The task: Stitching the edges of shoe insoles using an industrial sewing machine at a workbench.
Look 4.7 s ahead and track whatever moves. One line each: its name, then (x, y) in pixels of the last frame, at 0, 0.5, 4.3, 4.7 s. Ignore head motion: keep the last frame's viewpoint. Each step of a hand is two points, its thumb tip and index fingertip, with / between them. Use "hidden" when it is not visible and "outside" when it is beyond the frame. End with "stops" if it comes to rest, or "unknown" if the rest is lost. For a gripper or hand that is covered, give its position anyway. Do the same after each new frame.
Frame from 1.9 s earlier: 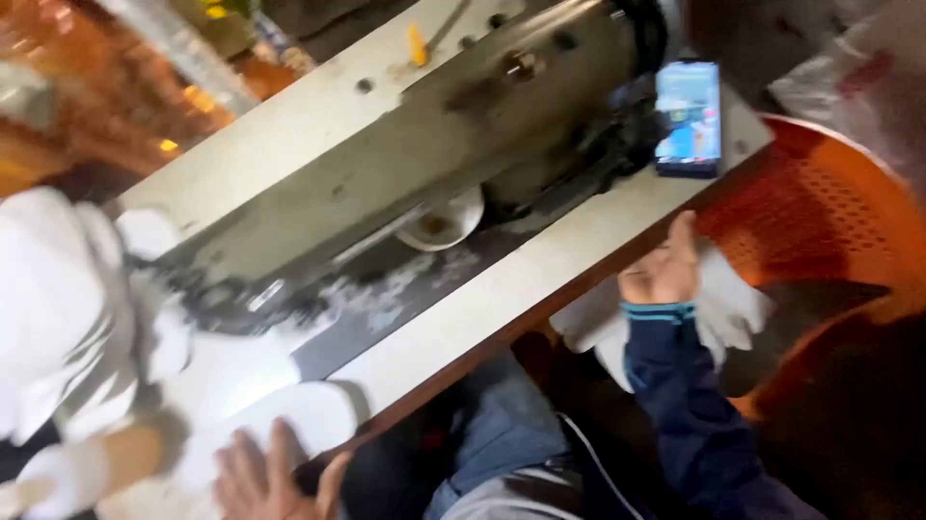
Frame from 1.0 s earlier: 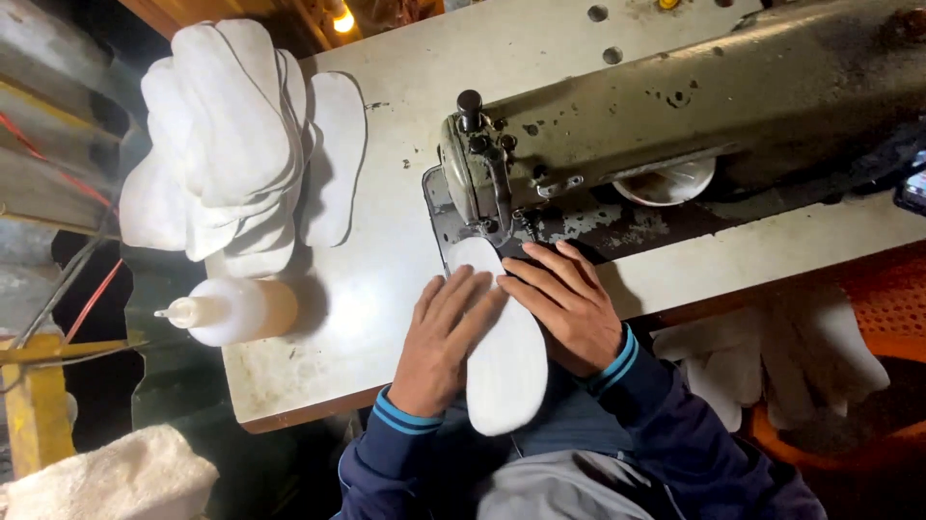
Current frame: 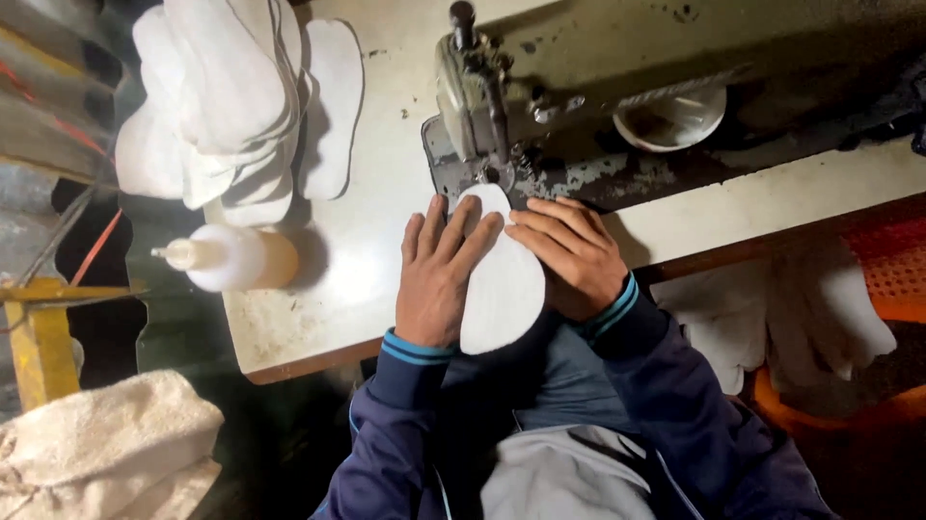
left hand: (472, 253)/(499, 217) (464, 256)/(492, 219) (493, 252)/(484, 208) (483, 243)/(474, 198)
right hand: (519, 249)/(509, 232) (519, 254)/(504, 236) outside outside

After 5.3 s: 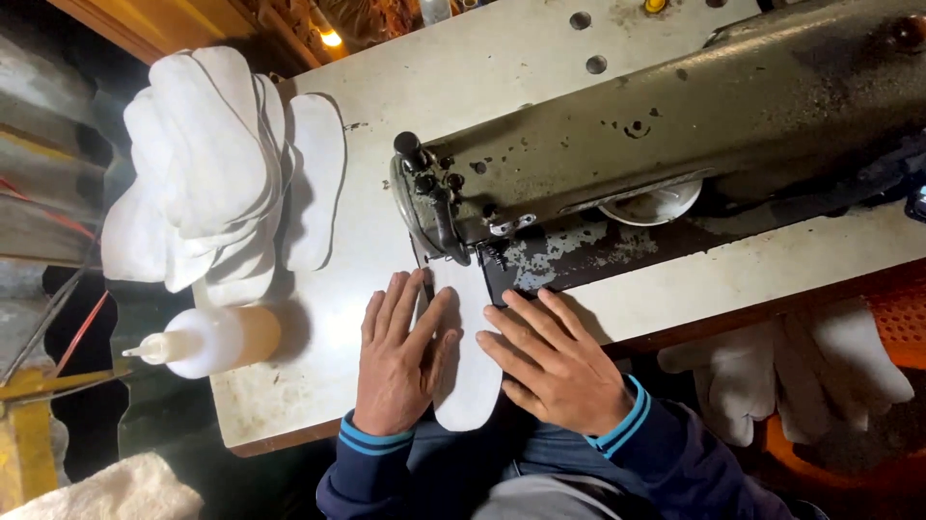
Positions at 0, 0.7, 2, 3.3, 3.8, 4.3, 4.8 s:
white fabric shoe insole: (463, 332) (461, 311) (445, 271) (428, 238) (394, 227) (382, 268) (394, 297)
left hand: (452, 334)/(447, 291) (451, 336)/(445, 294) (438, 301)/(436, 255) (443, 275)/(435, 230) (441, 275)/(418, 225) (427, 295)/(403, 253) (429, 319)/(400, 279)
right hand: (496, 374)/(478, 335) (497, 351)/(472, 321) (475, 339)/(477, 294) (470, 334)/(472, 291) stops

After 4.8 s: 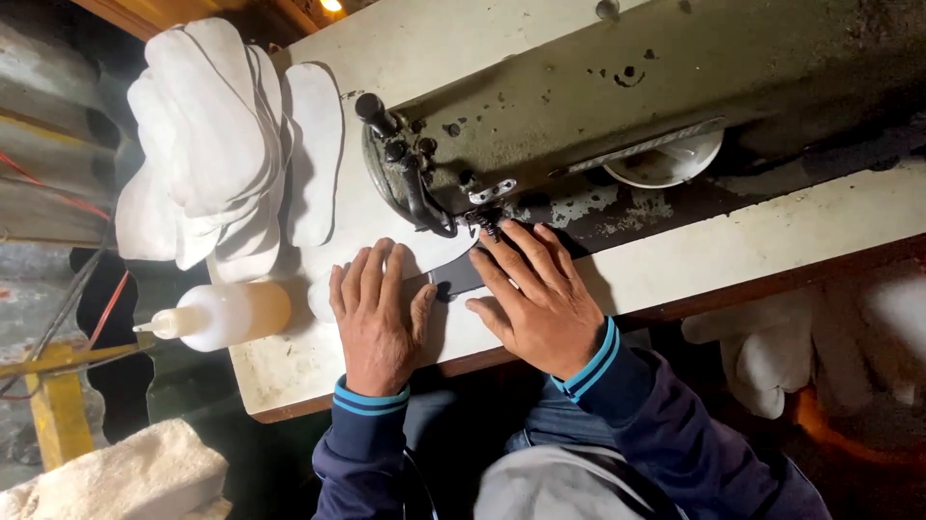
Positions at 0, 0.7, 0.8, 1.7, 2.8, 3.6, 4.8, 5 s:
white fabric shoe insole: (394, 269) (420, 272) (421, 274) (447, 289) (455, 268) (454, 246) (436, 188) (434, 178)
left hand: (433, 290)/(402, 250) (447, 327)/(420, 288) (451, 335)/(424, 296) (471, 376)/(454, 335) (462, 306)/(443, 255) (460, 282)/(437, 236) (443, 242)/(434, 202) (449, 249)/(441, 212)
right hand: (468, 301)/(471, 256) (467, 301)/(473, 252) (468, 300)/(474, 252) (482, 288)/(475, 254) (489, 279)/(475, 253) (480, 284)/(477, 255) (466, 295)/(469, 261) (466, 297)/(468, 259)

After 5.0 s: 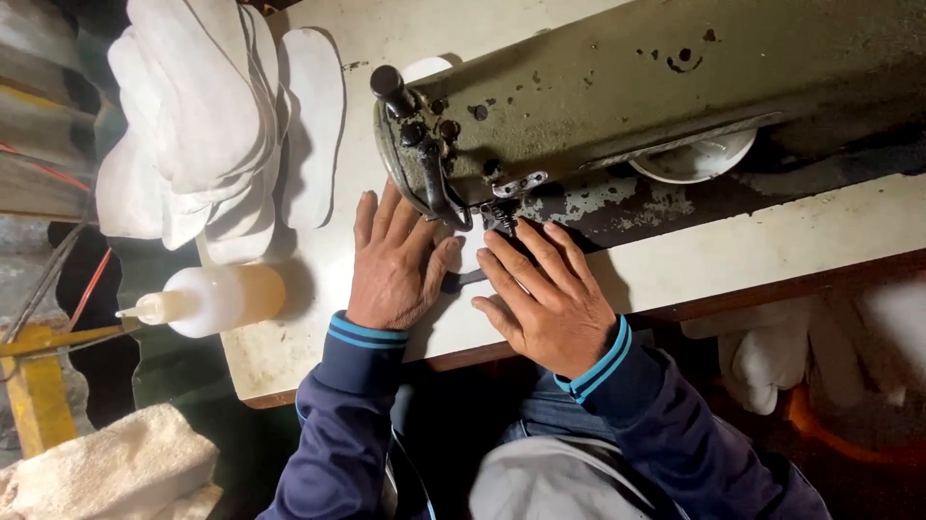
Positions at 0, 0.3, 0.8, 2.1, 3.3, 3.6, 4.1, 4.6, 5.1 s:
white fabric shoe insole: (444, 168) (444, 157) (435, 143) (397, 270) (463, 279) (458, 268) (455, 255) (455, 245) (452, 231)
left hand: (457, 243)/(449, 203) (451, 231)/(445, 186) (447, 223)/(443, 185) (454, 277)/(445, 237) (469, 346)/(474, 301) (473, 334)/(467, 288) (477, 322)/(465, 271) (474, 309)/(460, 257) (470, 292)/(452, 236)
right hand: (475, 296)/(478, 256) (474, 299)/(478, 254) (467, 307)/(477, 249) (469, 306)/(480, 253) (492, 281)/(484, 254) stops

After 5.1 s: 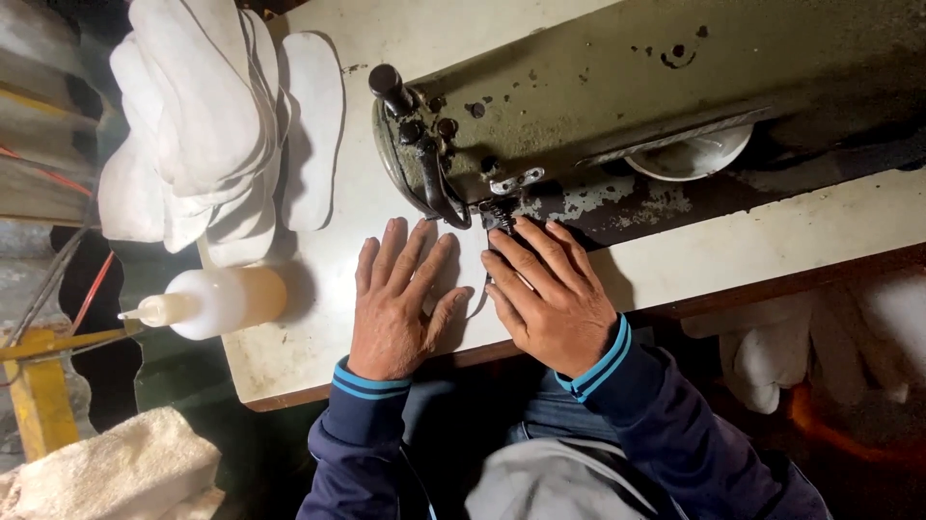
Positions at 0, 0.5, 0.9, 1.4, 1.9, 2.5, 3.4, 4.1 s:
white fabric shoe insole: (450, 231) (449, 225) (448, 215) (447, 204) (445, 202) (438, 192) (385, 197) (386, 265)
left hand: (469, 292)/(450, 236) (463, 280)/(442, 223) (456, 279)/(442, 228) (450, 262)/(442, 217) (451, 262)/(446, 214) (459, 265)/(447, 214) (454, 273)/(442, 218) (466, 286)/(440, 240)
right hand: (489, 282)/(482, 257) (486, 293)/(482, 259) (487, 302)/(490, 256) (487, 306)/(487, 260) (485, 305)/(491, 254) (482, 305)/(489, 257) (469, 313)/(475, 263) (473, 311)/(480, 262)

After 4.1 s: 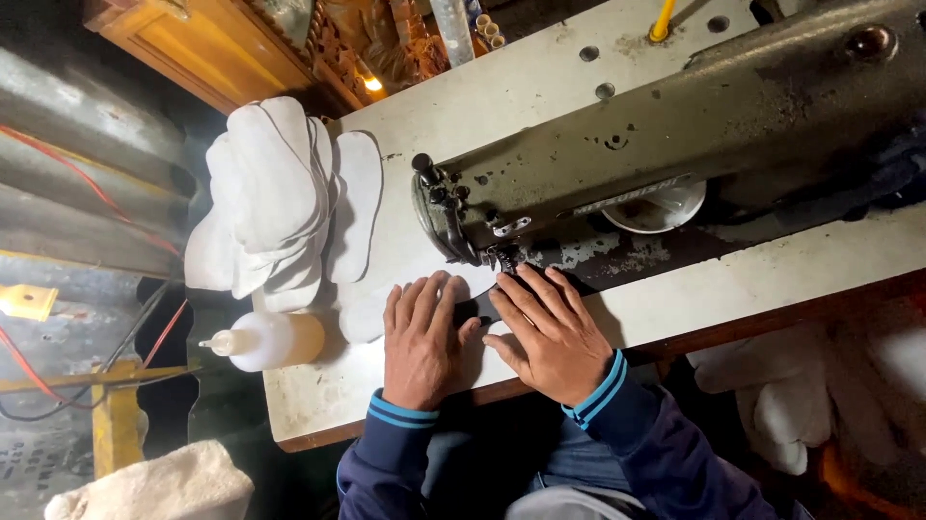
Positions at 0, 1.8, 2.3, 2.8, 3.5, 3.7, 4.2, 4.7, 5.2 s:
white fabric shoe insole: (414, 300) (485, 314) (480, 310) (487, 298) (484, 302) (481, 294) (486, 283) (481, 272) (480, 264)
left hand: (480, 321)/(459, 283) (504, 374)/(490, 328) (503, 373)/(482, 325) (500, 356)/(484, 312) (495, 341)/(471, 294) (495, 339)/(467, 294) (489, 332)/(464, 289) (485, 318)/(461, 275) (488, 316)/(462, 274)

